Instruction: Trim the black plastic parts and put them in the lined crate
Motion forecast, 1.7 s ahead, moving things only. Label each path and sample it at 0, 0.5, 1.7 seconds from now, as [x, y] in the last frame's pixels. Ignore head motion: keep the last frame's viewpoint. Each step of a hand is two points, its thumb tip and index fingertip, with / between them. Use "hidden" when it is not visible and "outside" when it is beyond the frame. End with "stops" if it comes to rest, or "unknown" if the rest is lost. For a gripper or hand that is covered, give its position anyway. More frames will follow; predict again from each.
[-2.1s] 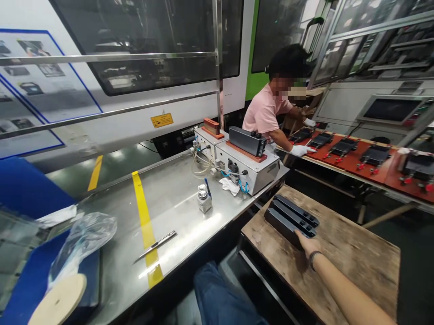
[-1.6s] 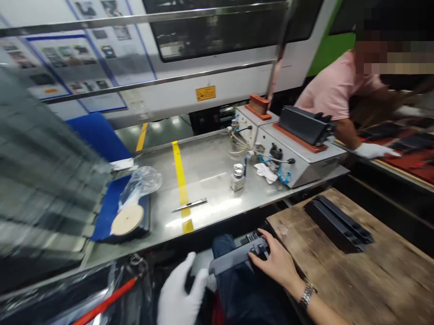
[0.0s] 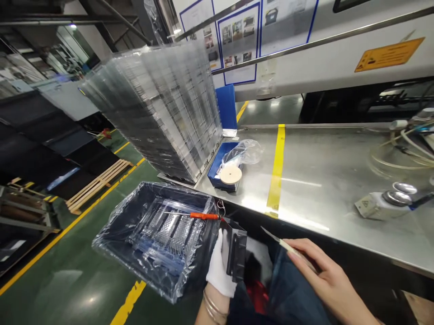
black plastic housing: [238, 253] [234, 247] [211, 247]
slim metal trimming knife: [286, 246] [273, 254] [264, 283]
right hand: [288, 253]/[282, 248] [278, 257]/[269, 249] [272, 286]/[270, 303]

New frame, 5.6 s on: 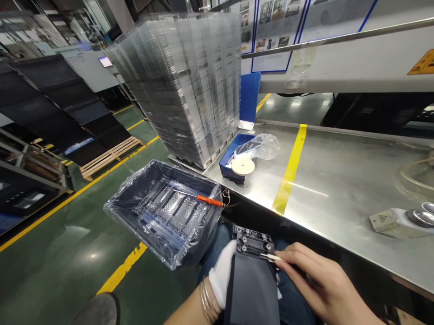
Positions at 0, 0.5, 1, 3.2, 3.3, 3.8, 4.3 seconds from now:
black plastic housing: hidden hidden [252, 277] [239, 259] [240, 258] [242, 256] [244, 253]
slim metal trimming knife: [274, 258] [271, 251] [273, 255] [261, 232] [262, 232] [268, 232] [276, 231]
right hand: [280, 260]/[273, 262] [282, 257]/[274, 256] [280, 257]/[272, 259] [272, 241]/[259, 230] [272, 241]/[260, 231] [277, 240]/[265, 230] [283, 240]/[271, 228]

